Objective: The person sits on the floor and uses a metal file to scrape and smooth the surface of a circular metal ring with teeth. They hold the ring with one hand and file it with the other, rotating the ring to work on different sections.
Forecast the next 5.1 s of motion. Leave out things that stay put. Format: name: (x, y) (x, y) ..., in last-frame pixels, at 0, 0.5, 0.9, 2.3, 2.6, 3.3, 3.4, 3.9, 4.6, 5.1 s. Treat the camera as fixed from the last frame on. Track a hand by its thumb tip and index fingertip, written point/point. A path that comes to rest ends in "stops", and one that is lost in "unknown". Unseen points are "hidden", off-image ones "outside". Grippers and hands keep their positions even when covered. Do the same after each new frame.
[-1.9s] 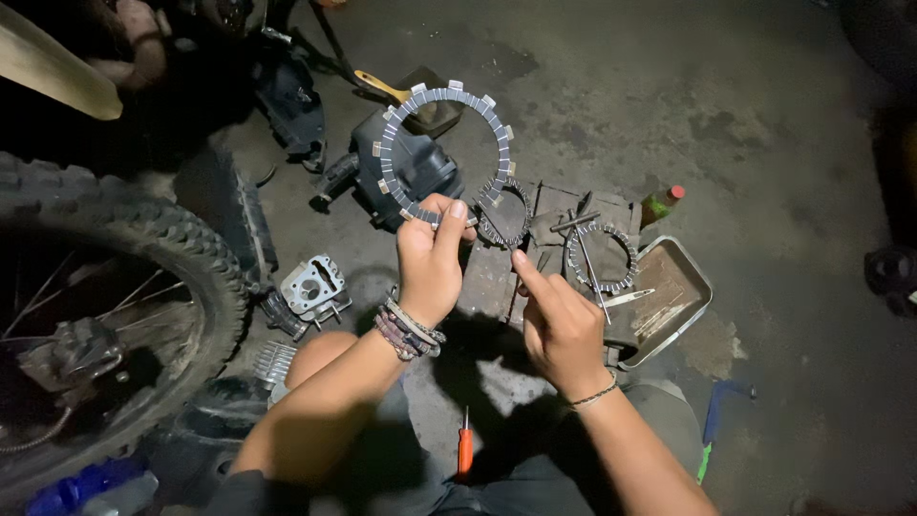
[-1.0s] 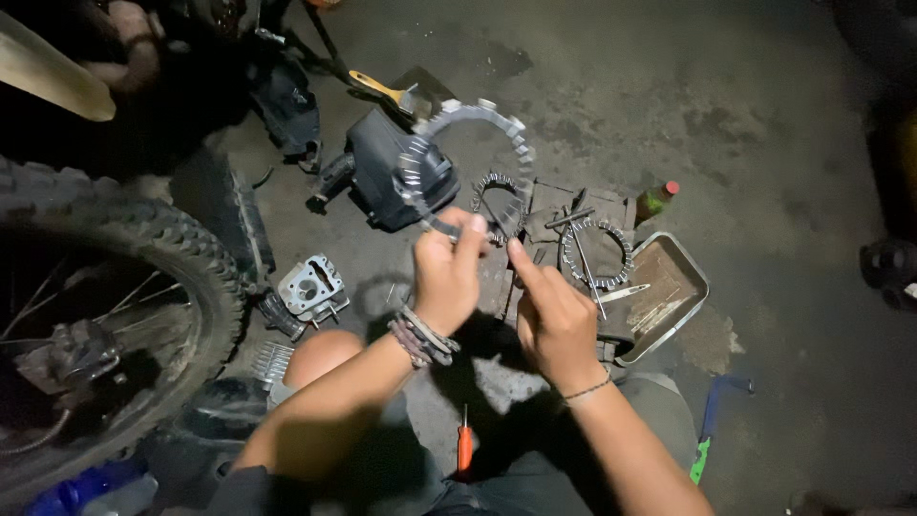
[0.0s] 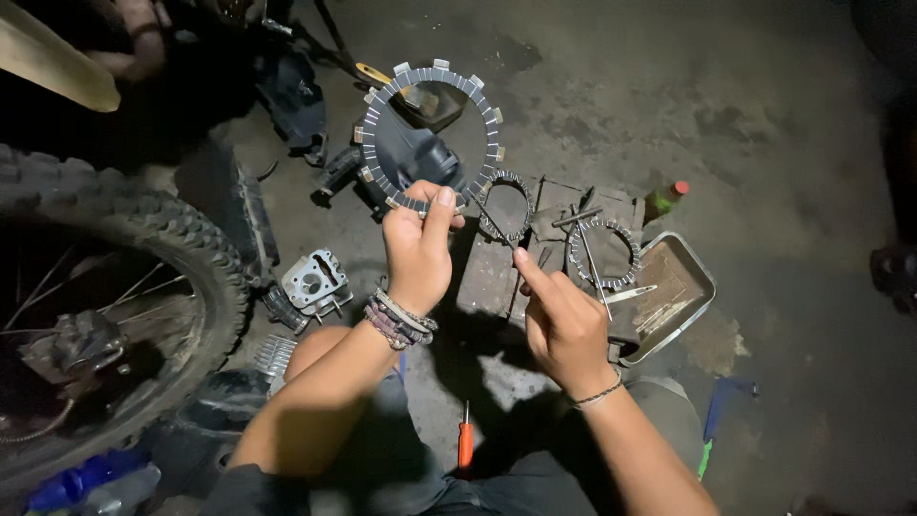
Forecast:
toothed metal clutch plate ring: (431, 140) (440, 146) (478, 176) (392, 120) (427, 134) (463, 153) (486, 171) (491, 170) (418, 131) (438, 138)
thin flat metal file blade: (502, 235) (503, 237) (501, 219) (511, 234) (507, 236) (512, 233) (514, 219) (511, 211) (503, 234) (508, 236)
left hand: (447, 189)/(458, 216) (453, 195)/(465, 218) (485, 222)/(491, 248) (411, 172)/(424, 193) (441, 185)/(451, 208) (470, 199)/(477, 228) (493, 217)/(499, 245) (497, 217)/(503, 245) (434, 183)/(447, 206) (451, 189)/(462, 212)
right hand: (542, 291)/(515, 256) (540, 294)/(516, 256) (536, 283)/(512, 241) (548, 292)/(520, 253) (540, 293)/(518, 256) (544, 292)/(519, 250) (539, 284)/(520, 240) (540, 273)/(520, 231) (539, 290)/(514, 254) (549, 293)/(520, 255)

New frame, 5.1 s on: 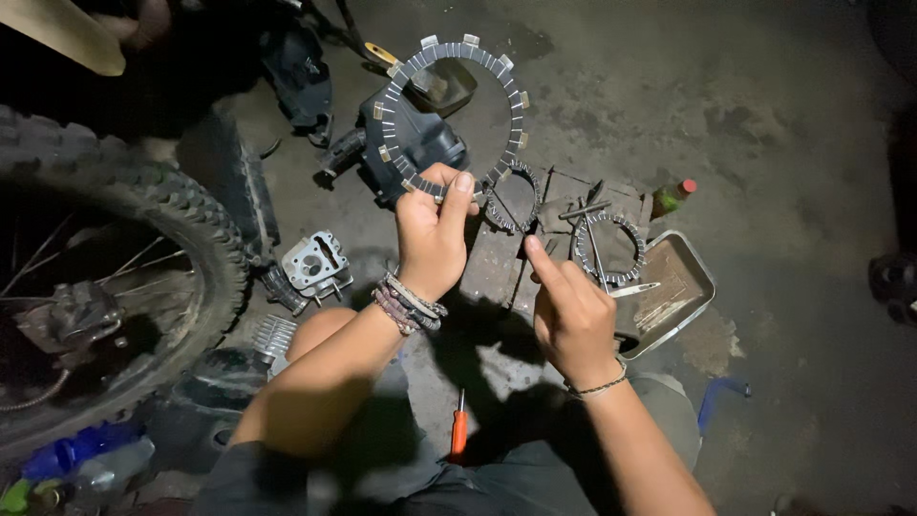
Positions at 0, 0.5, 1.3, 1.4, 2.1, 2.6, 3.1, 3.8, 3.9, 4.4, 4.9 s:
toothed metal clutch plate ring: (453, 120) (481, 142) (499, 155) (484, 138) (447, 121) (483, 151) (500, 158) (434, 107) (445, 112) (450, 116) (448, 119)
thin flat metal file blade: (517, 225) (520, 212) (518, 197) (520, 208) (514, 221) (515, 213) (524, 201) (515, 223) stops
left hand: (464, 174)/(473, 198) (486, 190)/(494, 213) (501, 200)/(504, 228) (489, 187)/(494, 219) (458, 171)/(469, 198) (488, 201)/(495, 225) (508, 209)/(510, 233) (446, 162)/(456, 187) (455, 167)/(465, 191) (462, 170)/(471, 195) (462, 171)/(472, 194)
right hand: (556, 284)/(529, 244) (548, 277)/(527, 233) (544, 263)/(526, 219) (545, 270)/(525, 224) (545, 279)/(523, 240) (545, 278)/(523, 231) (543, 269)/(529, 222) (549, 284)/(527, 241) stops

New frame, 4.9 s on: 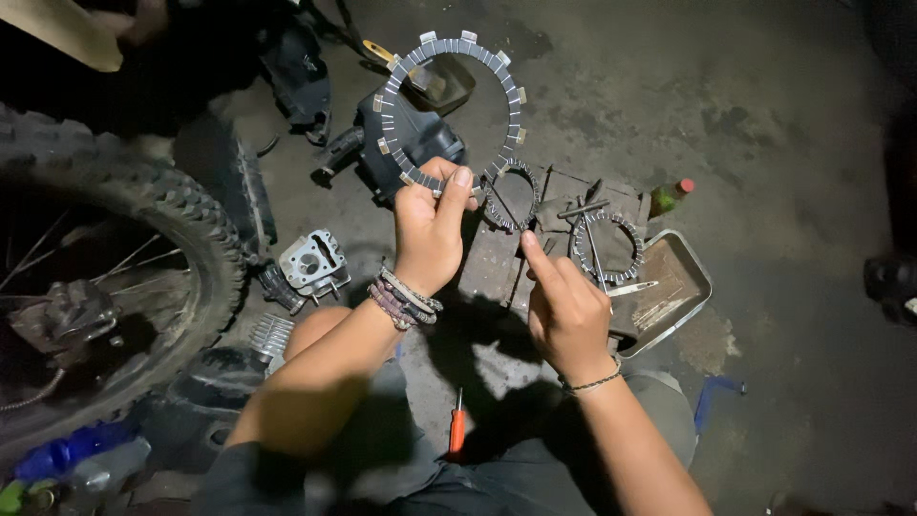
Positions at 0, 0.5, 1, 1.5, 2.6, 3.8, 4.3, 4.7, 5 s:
toothed metal clutch plate ring: (450, 116) (478, 129) (377, 85) (456, 116) (433, 107) (483, 140) (401, 91) (445, 110) (449, 113)
left hand: (463, 168)/(473, 191) (482, 182)/(487, 209) (402, 141)/(415, 166) (468, 170)/(475, 195) (448, 156)/(453, 176) (492, 191)/(496, 217) (421, 144)/(431, 164) (459, 166)/(468, 187) (463, 167)/(473, 191)

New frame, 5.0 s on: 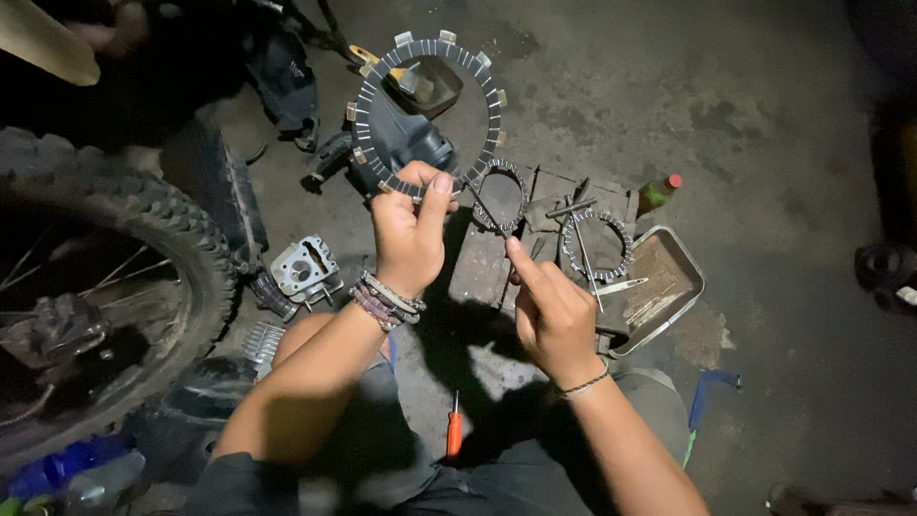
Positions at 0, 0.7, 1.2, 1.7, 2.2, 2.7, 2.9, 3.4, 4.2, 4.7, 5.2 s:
toothed metal clutch plate ring: (427, 119) (472, 151) (397, 100) (522, 194) (447, 120) (446, 117) (438, 115) (497, 155) (531, 192) (534, 197) (509, 179)
thin flat metal file blade: (499, 226) (504, 210) (513, 218) (536, 218) (491, 223) (516, 208) (496, 230) (597, 206) (594, 214) (598, 223) (592, 224)
left hand: (443, 173)/(454, 196) (479, 198)/(484, 216) (412, 154)/(426, 174) (491, 208)/(482, 211) (449, 173)/(464, 189) (446, 170)/(465, 190) (445, 165)/(460, 184) (481, 197)/(485, 216) (511, 225)/(506, 242) (503, 257)/(512, 250) (490, 233)/(495, 233)
right hand: (530, 282)/(508, 244) (531, 274)/(512, 230) (544, 283)/(526, 235) (559, 278)/(544, 239) (515, 285)/(493, 241) (539, 266)/(520, 222) (526, 285)/(502, 242) (574, 251)/(609, 205) (569, 244)/(610, 204) (573, 252)/(614, 211) (572, 261)/(603, 221)

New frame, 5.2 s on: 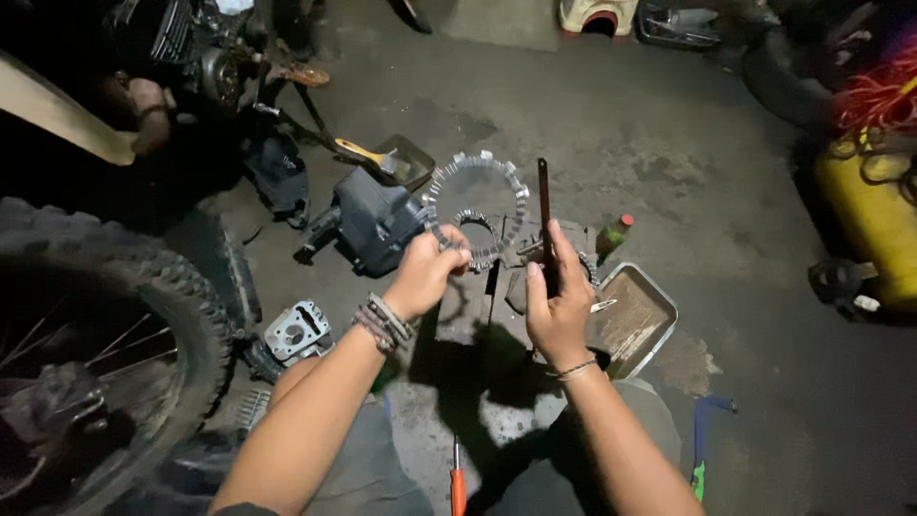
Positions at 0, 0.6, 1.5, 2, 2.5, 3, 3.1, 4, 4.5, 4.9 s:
toothed metal clutch plate ring: (476, 208) (469, 192) (467, 194) (455, 192) (456, 183) (445, 184) (452, 181) (493, 205) (506, 193) (498, 187)
thin flat metal file blade: (546, 229) (512, 223) (503, 228) (514, 228) (504, 229) (504, 236) (497, 227) (547, 247) (554, 248) (543, 245)
left hand: (465, 255)/(470, 256) (459, 240)/(465, 240) (463, 238)/(468, 237) (452, 233)/(457, 234) (451, 231)/(456, 232) (442, 230)/(447, 230) (444, 229)/(449, 230) (477, 245)/(482, 245) (474, 224)/(483, 231) (474, 224)/(490, 237)
right hand: (536, 264)/(554, 225) (517, 276)/(520, 235) (510, 280)/(512, 236) (517, 279)/(521, 234) (508, 286)/(512, 237) (500, 282)/(509, 239) (500, 282)/(506, 237) (538, 242)/(532, 242) (542, 234)/(535, 239) (533, 226)/(528, 235)

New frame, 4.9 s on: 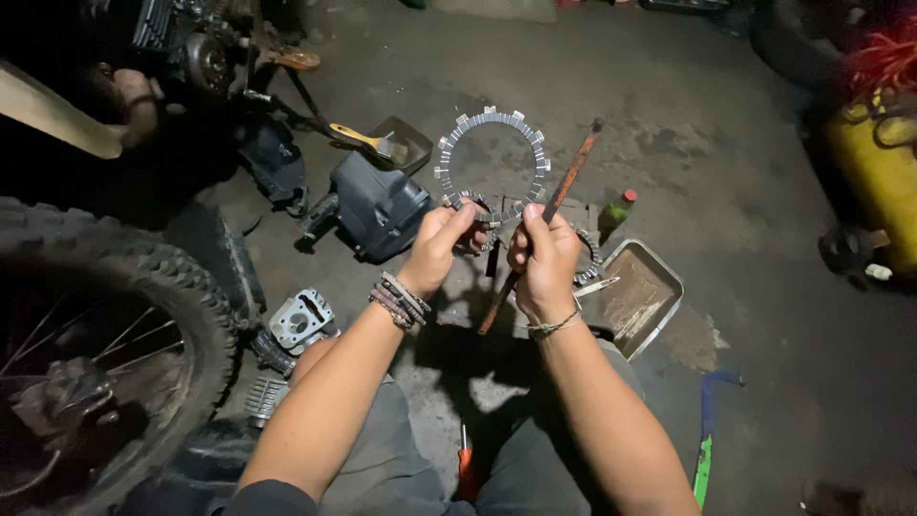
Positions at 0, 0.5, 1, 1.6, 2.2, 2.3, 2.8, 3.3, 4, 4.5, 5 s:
toothed metal clutch plate ring: (493, 166) (418, 167) (413, 157) (429, 165) (468, 191) (461, 188) (446, 180) (427, 169) (452, 178) (415, 160) (396, 157)
thin flat metal file blade: (542, 225) (487, 207) (486, 225) (525, 221) (530, 231) (529, 226) (494, 238) (484, 237) (488, 223) (486, 227) (488, 235)
left hand: (471, 206)/(488, 219) (418, 205)/(430, 217) (419, 202)/(435, 217) (434, 210)/(447, 227) (475, 240)/(476, 233) (472, 237)/(473, 232) (464, 230)/(467, 219) (453, 219)/(456, 209) (474, 228)/(475, 218) (439, 209)/(442, 199) (423, 207)/(430, 196)
right hand: (531, 206)/(526, 215) (471, 203)/(465, 207) (498, 230)/(466, 238) (525, 230)/(487, 228) (508, 224)/(505, 237) (528, 222)/(503, 231) (495, 241)/(479, 258) (492, 243)/(474, 259) (499, 236)/(489, 250) (495, 240)/(477, 252) (493, 243)/(485, 262)

